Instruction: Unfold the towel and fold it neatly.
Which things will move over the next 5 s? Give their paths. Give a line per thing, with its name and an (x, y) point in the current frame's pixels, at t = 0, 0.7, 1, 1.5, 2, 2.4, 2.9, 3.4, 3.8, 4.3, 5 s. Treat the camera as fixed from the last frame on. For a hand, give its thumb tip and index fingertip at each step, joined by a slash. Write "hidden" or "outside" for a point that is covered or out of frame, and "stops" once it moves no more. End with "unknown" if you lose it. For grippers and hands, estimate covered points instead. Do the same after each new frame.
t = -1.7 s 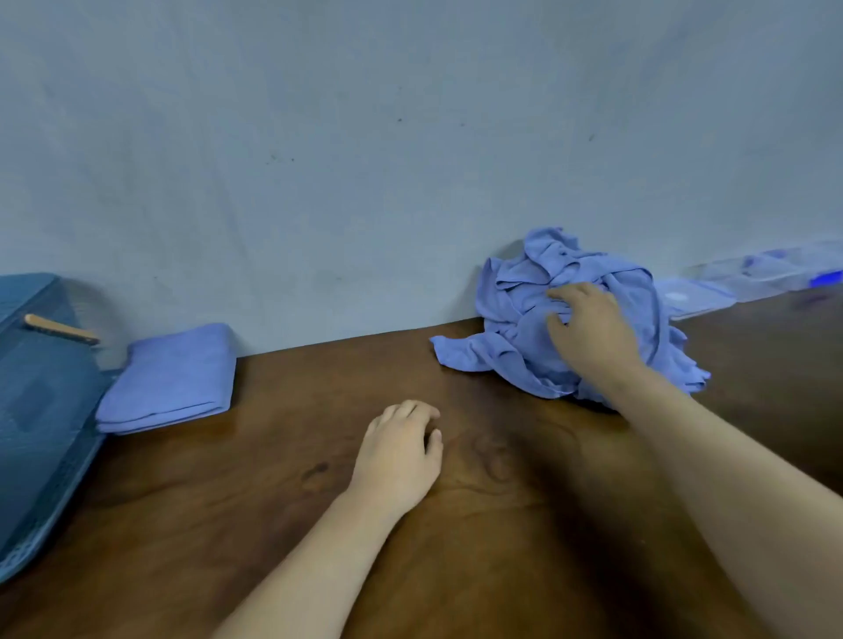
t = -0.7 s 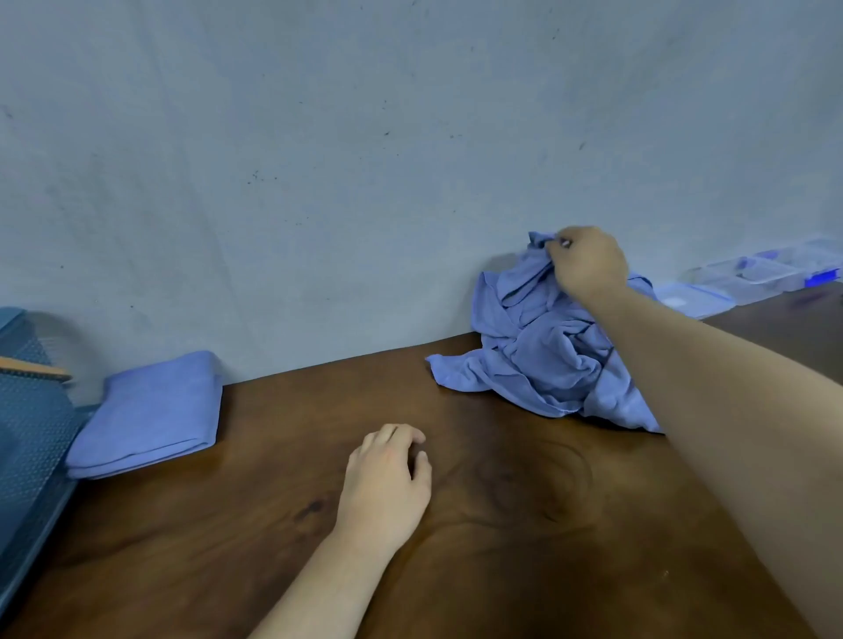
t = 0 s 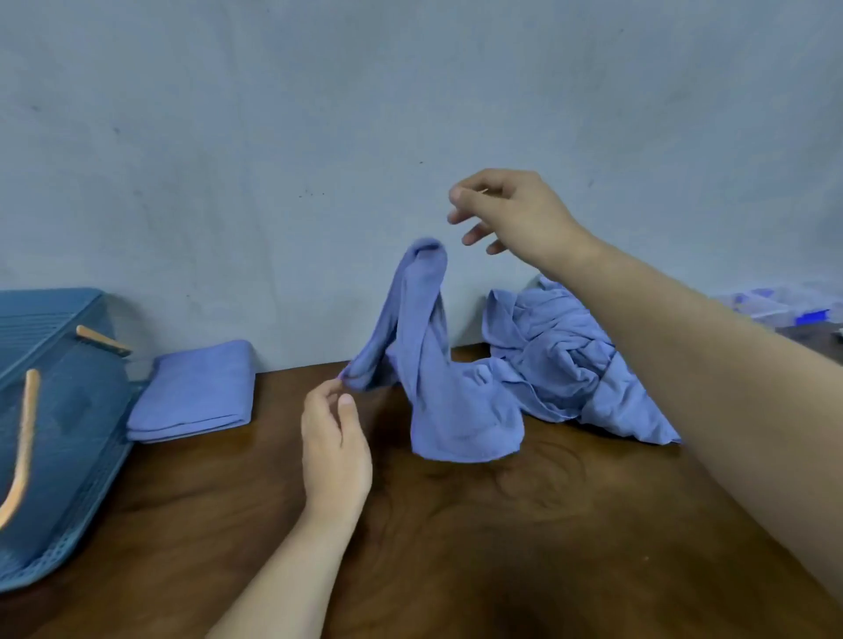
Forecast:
blue microfiber towel: (437, 369) (388, 460) (398, 496) (376, 519) (389, 512) (385, 513) (388, 507) (383, 488) (389, 482) (404, 522) (405, 527)
left hand: (340, 398)/(341, 383) (321, 444)/(329, 435) (330, 448)/(317, 494) (319, 430)/(310, 477) (299, 459)/(294, 431) (315, 462)/(311, 435) (324, 463)/(313, 432) (317, 441)/(303, 416) (334, 437)/(337, 442) (350, 461)/(346, 443) (376, 512)/(358, 465)
right hand: (456, 193)/(453, 202) (379, 447)/(405, 455) (389, 413)/(405, 423) (404, 428)/(395, 409) (435, 430)/(451, 413) (426, 412)/(437, 421) (445, 417)/(437, 418) (400, 411)/(404, 385) (433, 421)/(434, 427) (460, 517)/(506, 531) (446, 501)/(458, 496)

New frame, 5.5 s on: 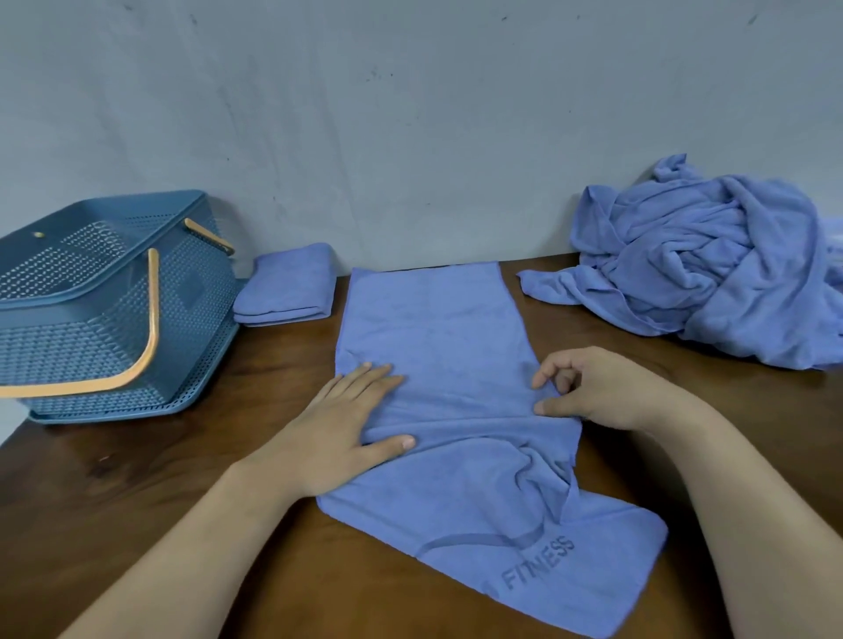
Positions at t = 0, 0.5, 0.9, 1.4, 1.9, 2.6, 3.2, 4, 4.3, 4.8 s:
blue microfiber towel: (454, 428) (451, 442) (448, 407) (442, 408) (435, 393) (435, 403) (448, 428) (449, 448) (456, 499) (461, 482)
left hand: (412, 437)/(405, 371) (395, 558)/(393, 525) (377, 420)/(381, 434) (393, 470)/(407, 427) (393, 421)/(377, 456) (404, 476)/(397, 460) (314, 352)/(318, 393) (432, 489)/(420, 419) (434, 522)/(425, 454) (384, 363)/(367, 333)
right hand: (535, 410)/(537, 391) (583, 468)/(530, 462) (528, 411)/(556, 431) (570, 448)/(530, 467) (512, 513)/(511, 508) (507, 430)/(489, 379) (551, 347)/(519, 348) (464, 456)/(455, 396) (471, 490)/(458, 426) (484, 358)/(479, 327)

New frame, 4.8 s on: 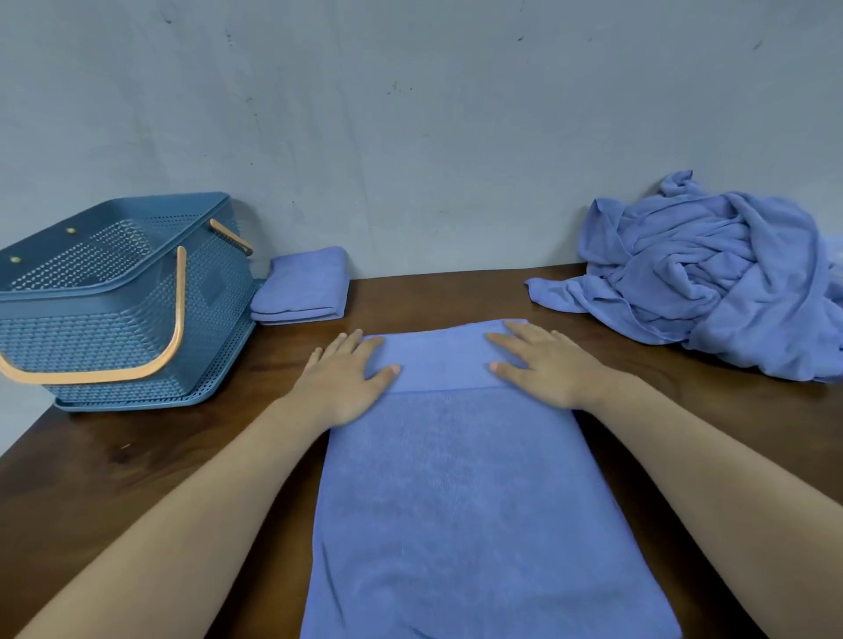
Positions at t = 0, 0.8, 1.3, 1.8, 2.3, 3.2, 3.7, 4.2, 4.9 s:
blue microfiber towel: (468, 481) (463, 471) (463, 469) (465, 453) (463, 444) (463, 436) (462, 432) (457, 430) (454, 425)
left hand: (396, 362)/(379, 334) (347, 403)/(343, 402) (342, 394)/(348, 391) (359, 349)/(368, 351) (348, 340)/(350, 325) (363, 356)/(356, 335) (348, 353)/(349, 332) (455, 433)/(456, 386) (408, 357)/(387, 325)
right hand: (493, 361)/(488, 331) (542, 397)/(546, 390) (560, 391)/(558, 387) (521, 338)/(508, 336) (539, 325)/(518, 306) (530, 322)/(518, 310) (525, 325)/(517, 313) (492, 380)/(483, 350) (482, 385)/(478, 347)

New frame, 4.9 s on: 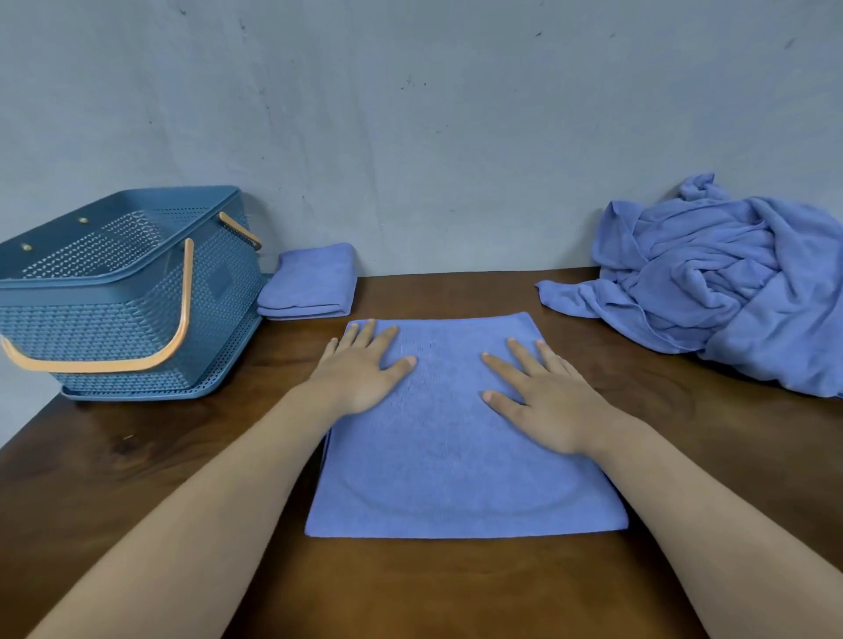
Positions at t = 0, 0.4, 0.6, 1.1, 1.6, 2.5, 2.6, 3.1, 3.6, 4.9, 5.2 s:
blue microfiber towel: (458, 428) (457, 429) (454, 436) (454, 441) (455, 444) (451, 442) (450, 440) (450, 442) (454, 451) (454, 438) (452, 446)
left hand: (413, 358)/(393, 325) (439, 412)/(432, 374) (425, 475)/(414, 404) (428, 508)/(401, 409) (423, 353)/(400, 319) (345, 458)/(350, 429) (337, 446)/(328, 443) (339, 448)/(326, 456) (428, 582)/(423, 542) (386, 545)/(387, 527) (314, 556)/(328, 536)
right hand: (488, 389)/(485, 349) (482, 416)/(481, 372) (475, 488)/(472, 415) (522, 509)/(513, 431) (465, 361)/(469, 325) (542, 469)/(527, 428) (545, 461)/(535, 427) (547, 490)/(534, 457) (538, 570)/(529, 535) (574, 538)/(556, 518) (606, 538)/(578, 512)

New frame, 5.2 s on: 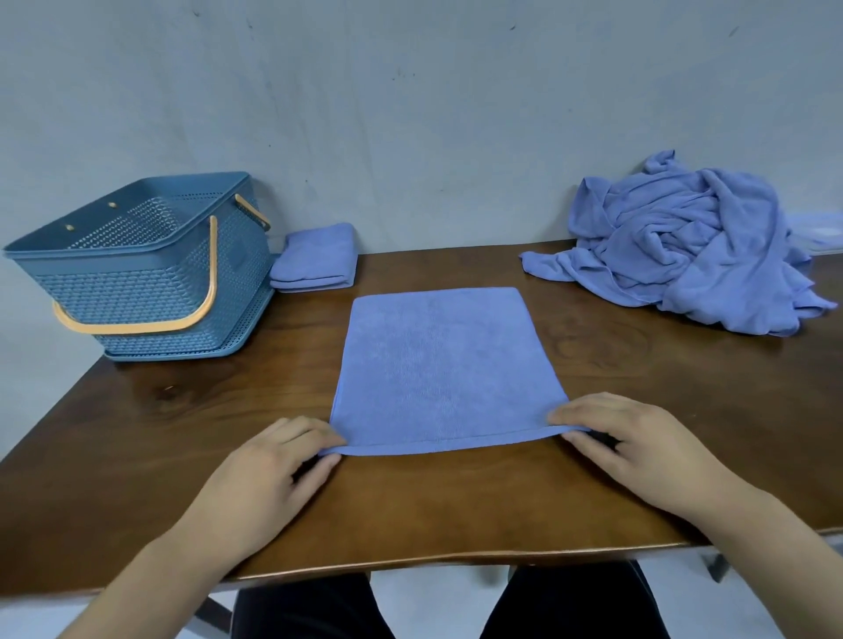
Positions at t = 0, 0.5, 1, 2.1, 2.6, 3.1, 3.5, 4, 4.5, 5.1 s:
blue microfiber towel: (445, 373) (444, 329) (440, 328) (440, 340) (438, 331) (438, 330) (441, 332) (439, 341) (441, 343) (445, 345)
left hand: (338, 457)/(347, 447) (327, 329)/(335, 319) (357, 284)/(355, 285) (351, 314)/(364, 307) (429, 323)/(430, 303) (401, 346)/(404, 309) (425, 336)/(399, 302) (414, 363)/(400, 314) (440, 360)/(430, 310) (440, 367)/(429, 311)
right hand: (568, 436)/(547, 421) (562, 311)/(547, 300) (507, 274)/(508, 269) (519, 301)/(509, 300) (430, 331)/(434, 306) (472, 348)/(473, 301) (470, 329)/(469, 302) (477, 361)/(479, 309) (460, 336)/(461, 300) (509, 322)/(508, 308)

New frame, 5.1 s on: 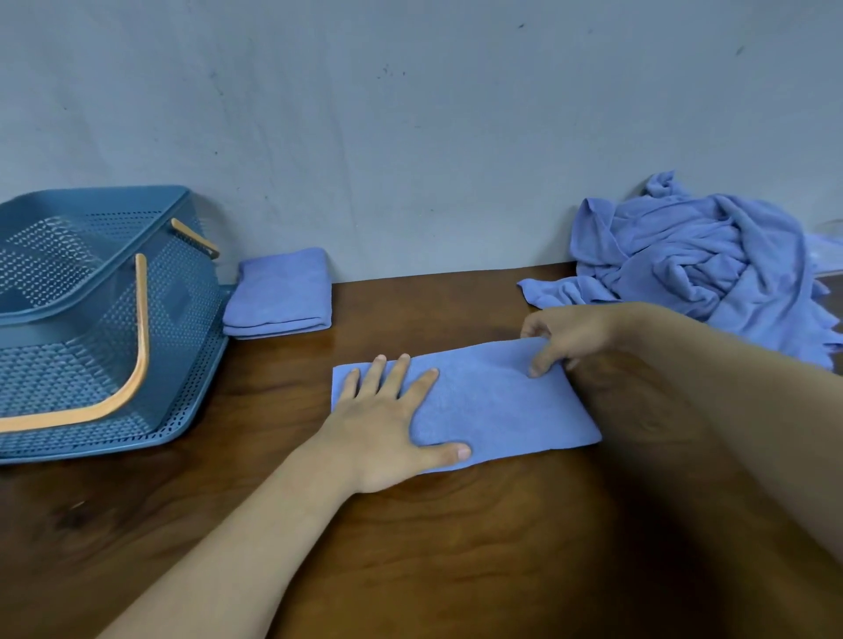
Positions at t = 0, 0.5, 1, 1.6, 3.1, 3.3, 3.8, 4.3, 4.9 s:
blue microfiber towel: (458, 406) (460, 406) (458, 406) (455, 408) (388, 424) (397, 414) stops
left hand: (465, 447)/(437, 365) (465, 445)/(437, 365) (464, 445)/(437, 366) (463, 445)/(437, 365) (316, 380)/(326, 376) (347, 376)/(328, 369) (338, 405)/(329, 380) (390, 419)/(352, 368) (375, 391)/(353, 415)
right hand: (530, 373)/(525, 353) (545, 380)/(534, 332) (530, 386)/(514, 352) (544, 380)/(516, 360) (331, 402)/(330, 345) (411, 352)/(392, 339) (387, 451)/(372, 377) (385, 450)/(375, 372) (389, 448)/(379, 369)

